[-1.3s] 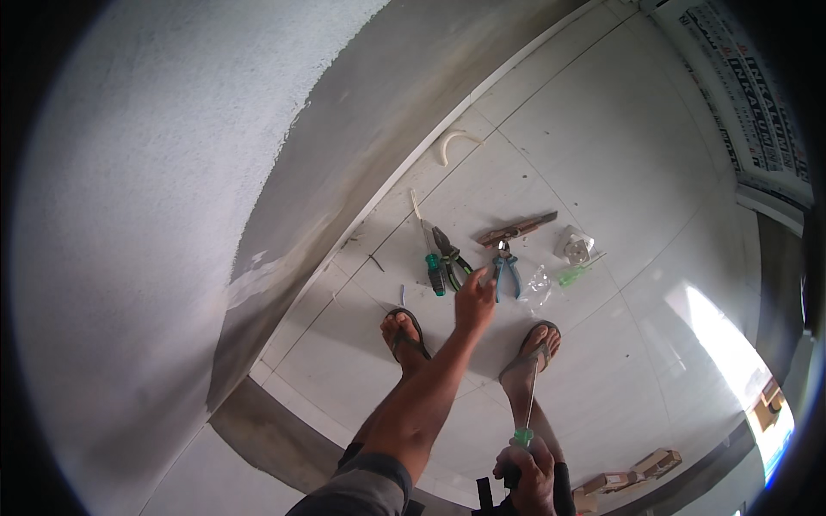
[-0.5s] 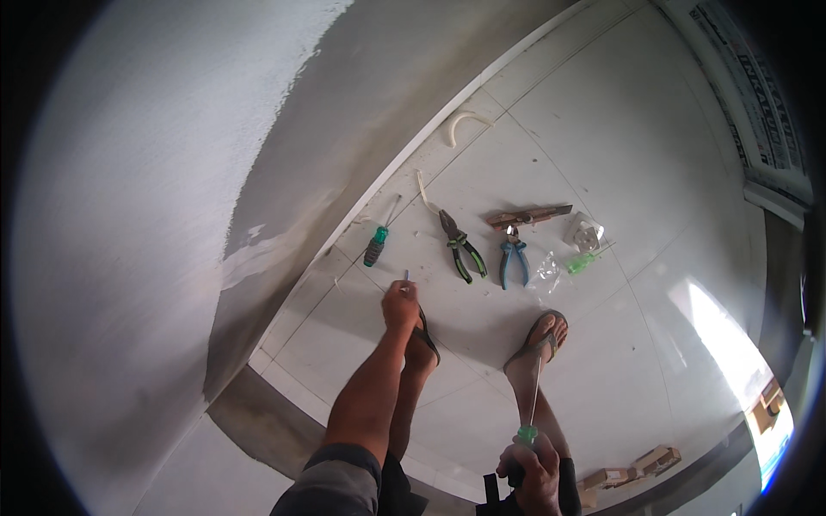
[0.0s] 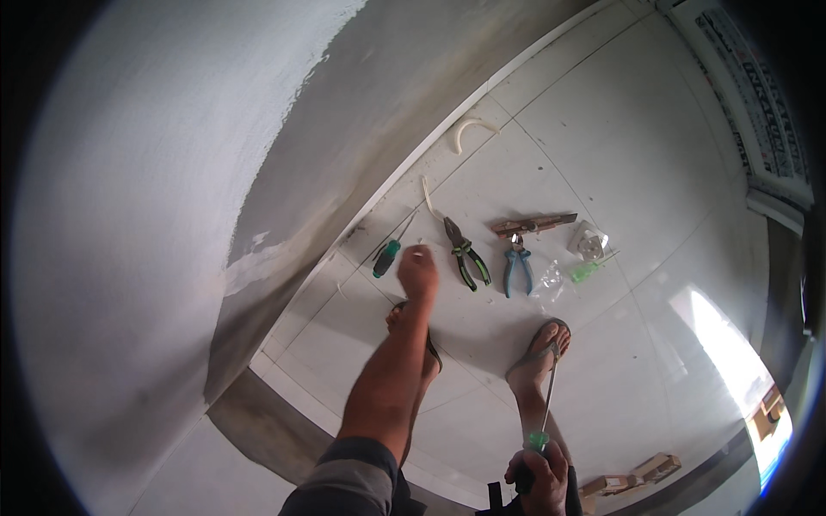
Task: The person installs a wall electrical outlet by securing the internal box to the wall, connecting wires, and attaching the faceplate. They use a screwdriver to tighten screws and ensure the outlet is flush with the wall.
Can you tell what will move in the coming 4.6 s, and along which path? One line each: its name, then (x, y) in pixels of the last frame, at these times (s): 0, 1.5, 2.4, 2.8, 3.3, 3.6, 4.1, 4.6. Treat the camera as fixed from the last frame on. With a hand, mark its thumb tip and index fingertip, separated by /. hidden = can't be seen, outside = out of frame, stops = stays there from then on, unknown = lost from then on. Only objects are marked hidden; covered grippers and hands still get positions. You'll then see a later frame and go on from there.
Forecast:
long screwdriver with green and black handle: (537, 440) (542, 268) (542, 268) (543, 264) (620, 434) outside outside hidden
small translucent green tester screwdriver: (589, 270) (581, 277) (622, 314) (637, 355) (656, 429) outside hidden hidden
left hand: (425, 244)/(419, 251) (425, 288)/(424, 281) (470, 300)/(475, 300) (531, 373)/(539, 375) (395, 492)/(395, 494) outside unknown
right hand: (529, 449)/(523, 446) (586, 271)/(591, 273) (624, 302)/(623, 292) (535, 262)/(542, 258) (624, 421)/(621, 422) outside outside outside

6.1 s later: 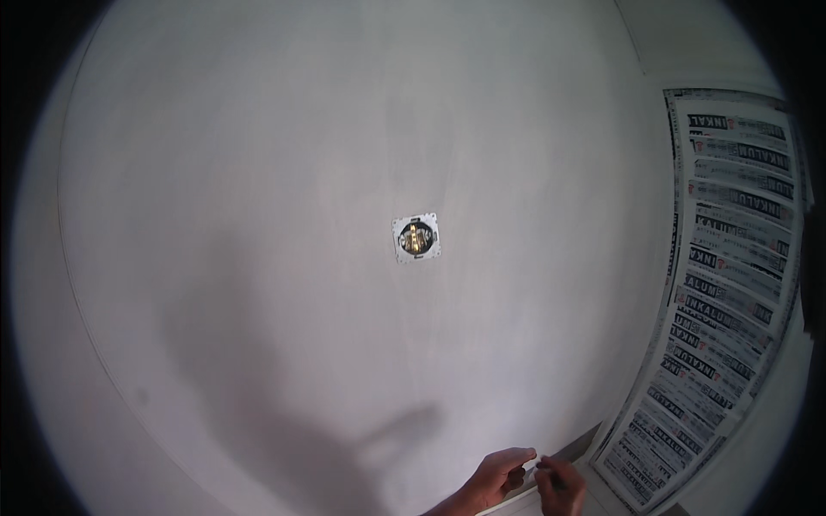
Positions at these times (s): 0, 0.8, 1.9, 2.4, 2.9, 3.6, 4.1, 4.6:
small translucent green tester screwdriver: hidden (482, 373) (459, 277) (460, 278) (439, 276) (480, 321) (468, 286) (474, 284)
left hand: (522, 450)/(526, 456) (435, 399)/(450, 408) (460, 431)/(468, 439) (454, 433)/(462, 442) (456, 434)/(463, 443) (460, 320)/(480, 316) (436, 267)/(453, 258) (434, 264)/(450, 256)
right hand: (538, 471)/(542, 458) (453, 357)/(456, 351) (438, 269)/(435, 259) (439, 269)/(436, 259) (436, 274)/(438, 267) (474, 334)/(472, 302) (472, 298)/(462, 275) (476, 304)/(462, 277)

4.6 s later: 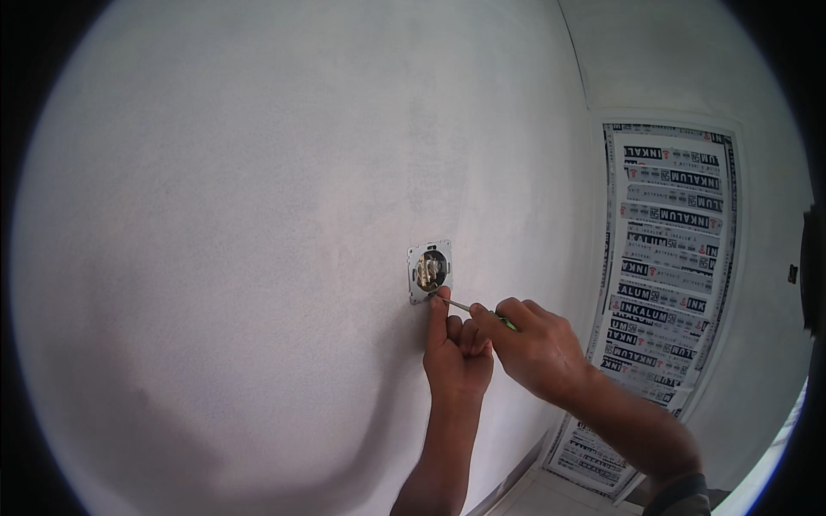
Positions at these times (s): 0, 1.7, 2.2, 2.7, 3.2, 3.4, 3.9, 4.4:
small translucent green tester screwdriver: (497, 319) (482, 312) (485, 316) (485, 320) (487, 322) (486, 320) (479, 313) (475, 311)
right hand: (499, 340)/(483, 312) (499, 327)/(504, 324) (498, 335)/(500, 318) (489, 336)/(494, 318) (488, 331)/(497, 342) (486, 326)/(498, 340) (484, 330)/(488, 324) (482, 327)/(487, 319)

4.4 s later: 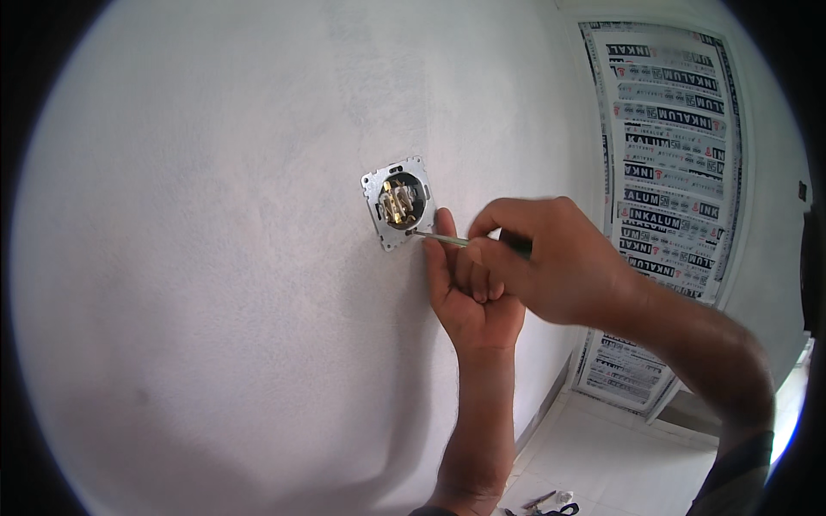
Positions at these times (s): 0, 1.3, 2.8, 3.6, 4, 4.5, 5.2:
small translucent green tester screwdriver: (475, 244) (481, 247) (539, 333) (538, 449) (483, 198) (410, 167) (390, 177)
left hand: (427, 238)/(441, 210) (426, 235)/(439, 211) (521, 424)/(534, 420) (489, 468)/(497, 450) (522, 496)/(521, 481) (489, 504)/(491, 494) (494, 498)/(495, 487)
right hand: (489, 265)/(493, 253) (486, 256)/(485, 240) (531, 345)/(529, 330) (528, 454)/(531, 449) (469, 208)/(465, 199) (397, 177)/(393, 168) (395, 189)/(402, 176)

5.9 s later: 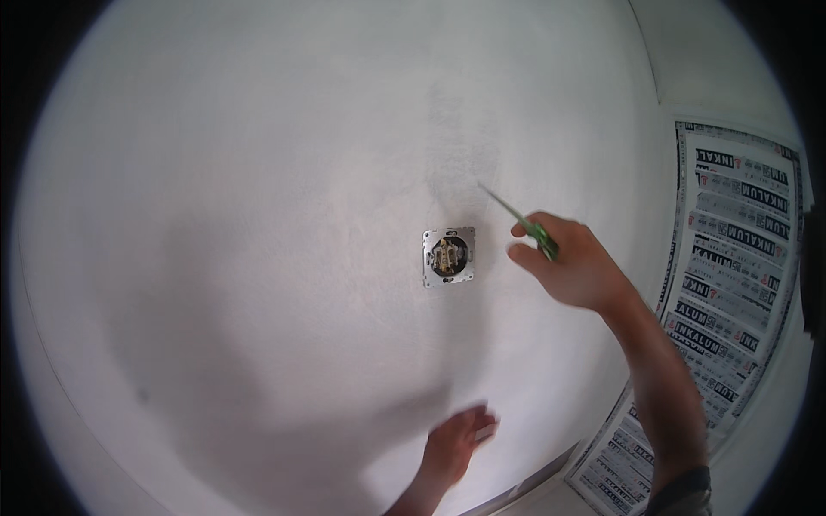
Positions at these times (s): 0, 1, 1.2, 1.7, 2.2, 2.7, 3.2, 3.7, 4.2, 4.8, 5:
small translucent green tester screwdriver: (530, 228) (506, 252) (495, 247) (496, 247) (506, 250) (523, 236) (506, 250) (496, 251) (492, 249) (512, 251) (508, 257)
left hand: (463, 417)/(479, 411) (462, 243)/(465, 234) (462, 244)/(465, 234) (473, 243)/(478, 229) (469, 242)/(481, 231) (463, 238)/(478, 230) (467, 241)/(482, 230) (471, 246)/(484, 234) (470, 243)/(485, 233) (520, 399)/(535, 398) (578, 446)/(589, 447)
right hand: (514, 240)/(528, 250) (525, 267)/(502, 245) (525, 268)/(506, 245) (504, 265)/(523, 251) (509, 256)/(534, 244) (533, 246)/(540, 244) (506, 246)/(524, 247) (498, 262)/(519, 248) (501, 269)/(519, 245) (518, 268)/(523, 252) (497, 273)/(509, 267)

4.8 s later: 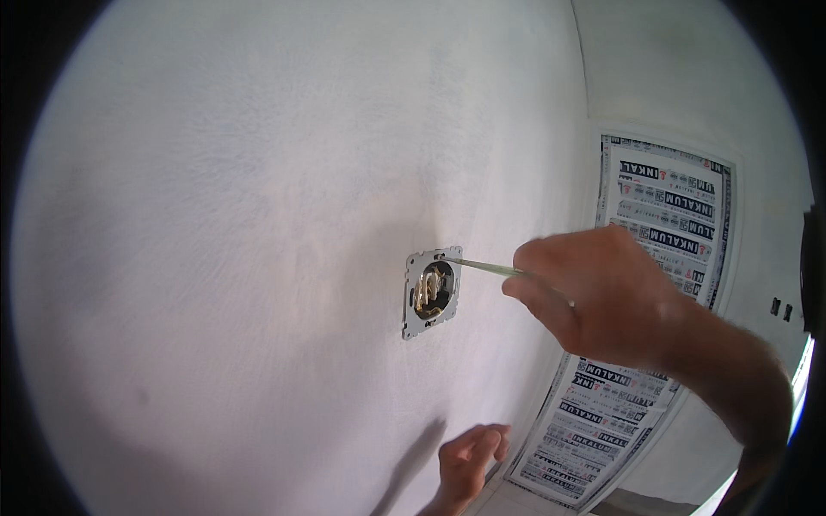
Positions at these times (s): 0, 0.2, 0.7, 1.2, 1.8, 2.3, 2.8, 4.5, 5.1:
small translucent green tester screwdriver: (511, 271) (515, 280) (492, 262) (493, 259) (488, 254) (576, 388) hidden outside outside
small metal screw: (441, 257) (433, 255) (429, 249) (432, 244) (436, 237) (438, 254) (438, 254) hidden hidden
left hand: (499, 429)/(512, 424) (567, 458)/(576, 455) (530, 510)/(529, 506) outside outside (449, 478)/(450, 468) (335, 333)/(307, 326) (345, 323)/(301, 346) outside
right hand: (520, 292)/(526, 271) (505, 302)/(511, 291) (515, 267)/(517, 286) (508, 269)/(514, 268) (519, 275)/(513, 255) (571, 403)/(568, 397) outside outside outside

